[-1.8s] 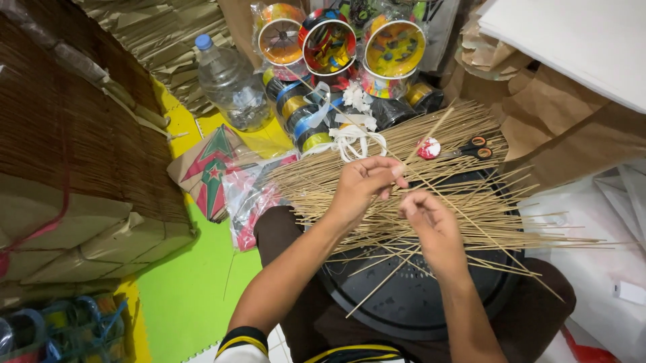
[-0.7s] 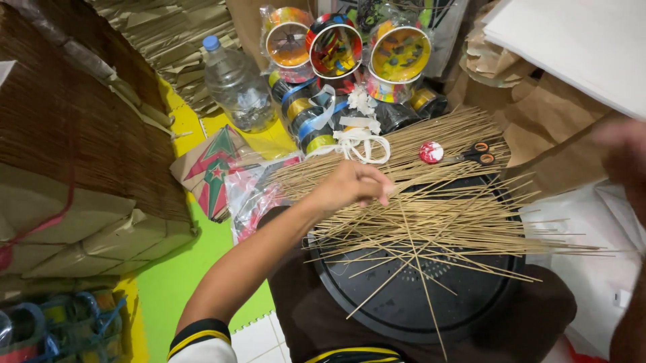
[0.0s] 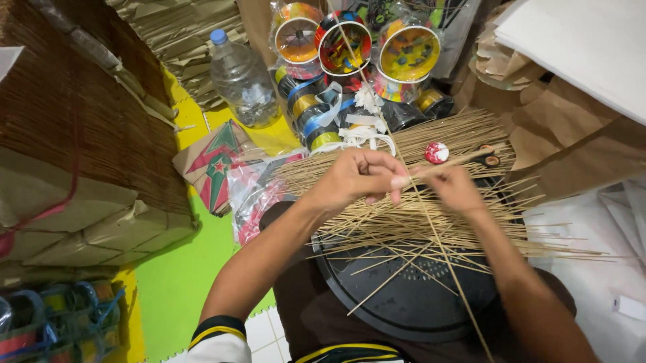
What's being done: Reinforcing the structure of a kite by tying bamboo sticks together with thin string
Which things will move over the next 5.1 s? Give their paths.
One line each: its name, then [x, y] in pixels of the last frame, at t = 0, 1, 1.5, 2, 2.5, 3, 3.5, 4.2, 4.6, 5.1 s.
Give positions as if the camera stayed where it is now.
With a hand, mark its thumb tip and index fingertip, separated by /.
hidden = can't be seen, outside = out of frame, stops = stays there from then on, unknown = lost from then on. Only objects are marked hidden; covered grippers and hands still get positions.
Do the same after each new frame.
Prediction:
crossed bamboo kite frame: [410, 179] [419, 180] [403, 149] [403, 146] [393, 146] [403, 181] [397, 191] [394, 198] [402, 201] [404, 202]
thin string: hidden [417, 193] [403, 181] [404, 179] [424, 227] [473, 177] [511, 138] hidden hidden [408, 209]
left hand: [399, 182]/[407, 176] [407, 183]/[415, 176] [400, 157]/[401, 147] [393, 152]/[402, 145] [379, 146]/[382, 135] [395, 179]/[397, 172] [387, 189]/[391, 182] [380, 199]/[384, 192] [392, 205]/[394, 198] [392, 206]/[396, 198]
right hand: [424, 183]/[416, 177] [417, 199]/[416, 194] [409, 201]/[394, 194] [411, 207]/[401, 198] [448, 271]/[448, 249] [596, 180]/[582, 175] [548, 131]/[550, 125] [531, 170]/[537, 157] [423, 210]/[423, 181] [408, 214]/[412, 212]

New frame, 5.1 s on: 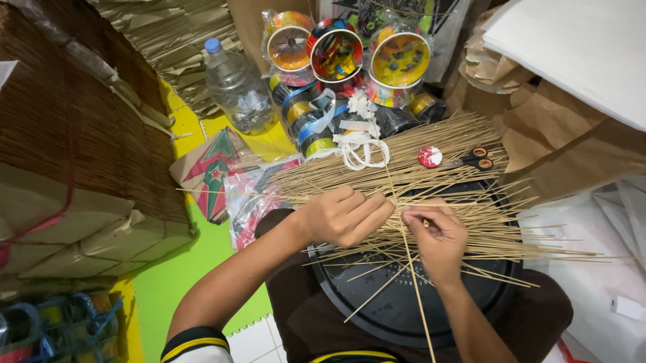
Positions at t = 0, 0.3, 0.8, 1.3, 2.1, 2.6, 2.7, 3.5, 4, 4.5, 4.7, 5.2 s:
crossed bamboo kite frame: [396, 205] [397, 204] [405, 203] [405, 194] [376, 181] [412, 227] [418, 231] [418, 211] [402, 183] [377, 178] [387, 200] [414, 241]
thin string: [402, 211] [416, 211] [405, 209] [403, 206] hidden hidden hidden [419, 216] [391, 216] hidden hidden hidden
left hand: [384, 209]/[388, 201] [386, 208]/[390, 201] [397, 211]/[399, 199] [396, 197]/[398, 187] [366, 183]/[369, 175] [405, 229]/[406, 225] [413, 231]/[411, 226] [408, 222]/[413, 207] [391, 182]/[395, 176] [366, 180]/[372, 171] [376, 202]/[382, 197] [405, 241]/[406, 237]
right hand: [402, 216]/[407, 214] [419, 214]/[422, 204] [408, 210]/[405, 204] [403, 211]/[395, 205] [580, 271]/[557, 270] [544, 122]/[543, 109] [512, 134]/[504, 124] [419, 220]/[409, 219] [398, 241]/[385, 229] [536, 317]/[515, 305] [622, 221]/[611, 233] [530, 130]/[520, 126]

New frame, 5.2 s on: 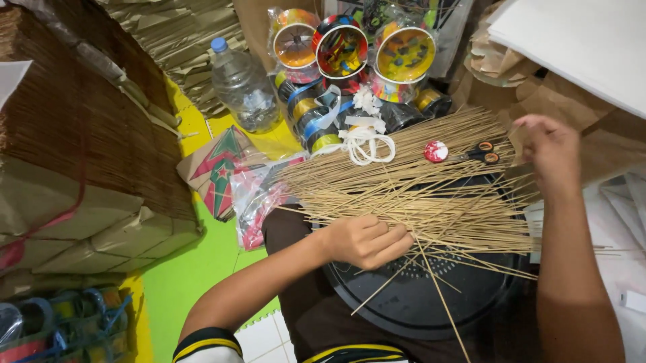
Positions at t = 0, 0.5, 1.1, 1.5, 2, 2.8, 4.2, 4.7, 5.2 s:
crossed bamboo kite frame: [415, 236] [417, 228] [413, 212] [387, 168] [378, 184] [414, 230] [385, 166] [394, 191] [418, 229]
thin string: hidden hidden [416, 222] [391, 233] hidden hidden [397, 243] [461, 307] [451, 239]
left hand: [406, 236]/[406, 232] [408, 234]/[413, 225] [404, 218]/[407, 207] [379, 169]/[381, 165] [368, 183]/[374, 177] [406, 236]/[409, 227] [378, 168]/[380, 164] [384, 191]/[388, 186] [410, 229]/[414, 224]
right hand: [529, 127]/[519, 122] [447, 188]/[434, 163] [417, 224]/[406, 218] [407, 261]/[396, 257] [568, 237]/[548, 238] [433, 186]/[424, 186] [415, 287]/[407, 261] [538, 346]/[521, 339] [592, 89]/[564, 88]

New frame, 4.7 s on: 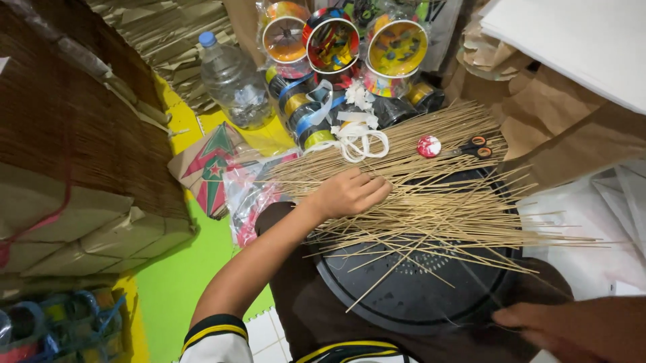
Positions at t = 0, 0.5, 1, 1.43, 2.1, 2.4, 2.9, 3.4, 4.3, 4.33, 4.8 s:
crossed bamboo kite frame: [393, 187] [417, 225] [444, 263] [444, 264] [439, 248] [438, 247] [441, 249] [440, 245] [436, 244] [436, 244] [431, 223]
thin string: [459, 302] [449, 235] [437, 152] [428, 166] hidden hidden hidden hidden hidden hidden [422, 211]
left hand: [382, 187]/[386, 182] [409, 225]/[412, 221] [431, 267]/[438, 262] [435, 261]/[435, 262] [429, 248]/[430, 248] [428, 250]/[431, 246] [430, 250]/[433, 246] [429, 246]/[432, 244] [425, 240]/[429, 238] [426, 239]/[430, 238] [417, 225]/[424, 218]
right hand: [536, 342]/[519, 334] [595, 81]/[567, 81] [449, 87]/[435, 82] [429, 126]/[420, 129] [435, 148]/[437, 147] [452, 142]/[447, 122] [423, 141]/[421, 128] [436, 153]/[418, 131] [496, 145]/[506, 142] [488, 153]/[491, 148] [432, 225]/[416, 210]

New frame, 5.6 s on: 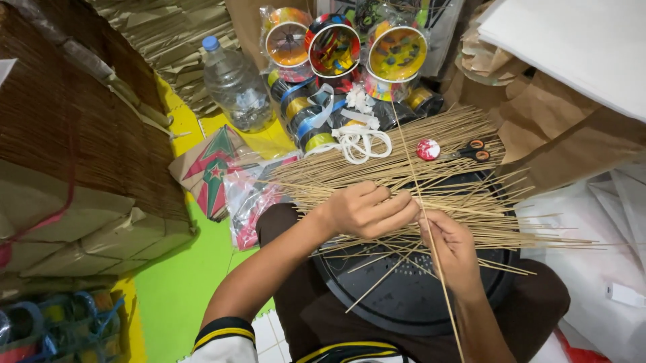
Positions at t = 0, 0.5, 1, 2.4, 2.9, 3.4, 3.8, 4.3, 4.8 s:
crossed bamboo kite frame: [421, 205] [423, 201] [409, 177] [437, 255] [434, 253] [427, 223] [422, 210] [415, 190] [380, 160]
thin string: [421, 213] [417, 215] [411, 211] [442, 145] [436, 168] [428, 194] [422, 217] [408, 210] [459, 268]
left hand: [416, 208]/[414, 200] [420, 212]/[415, 198] [401, 178]/[400, 175] [425, 251]/[430, 249] [427, 251]/[427, 251] [417, 226]/[417, 223] [418, 212]/[411, 207] [405, 197]/[408, 191] [370, 162]/[373, 158]
right hand: [423, 220]/[407, 223] [421, 219]/[407, 222] [424, 232]/[410, 228] [464, 84]/[453, 85] [425, 142]/[417, 148] [431, 200]/[405, 171] [427, 225]/[411, 219] [416, 232]/[402, 222] [502, 332]/[487, 310]

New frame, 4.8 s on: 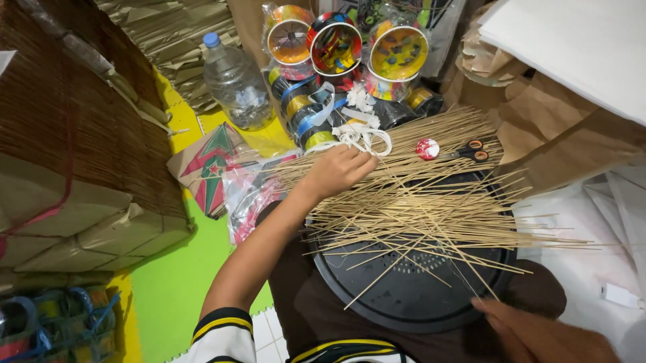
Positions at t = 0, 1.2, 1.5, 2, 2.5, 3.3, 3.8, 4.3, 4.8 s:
crossed bamboo kite frame: [380, 159] [434, 254] [426, 236] [415, 198] [411, 189] [387, 173] [420, 234] [437, 262] [424, 224]
thin string: [456, 267] hidden hidden [413, 204] [411, 219] [452, 154] [482, 106] [434, 167] hidden
left hand: [369, 161]/[373, 157] [428, 250]/[424, 252] [419, 235]/[416, 237] [406, 200]/[405, 198] [398, 193]/[405, 187] [378, 177]/[383, 175] [413, 232]/[413, 232] [429, 263]/[428, 259] [416, 227]/[415, 224]
right hand: [497, 331]/[483, 309] [424, 144]/[413, 146] [412, 168]/[411, 171] [425, 216]/[409, 206] [411, 238]/[397, 237] [528, 340]/[573, 339] [536, 28]/[517, 24] [444, 121]/[433, 126] [440, 169]/[426, 148]

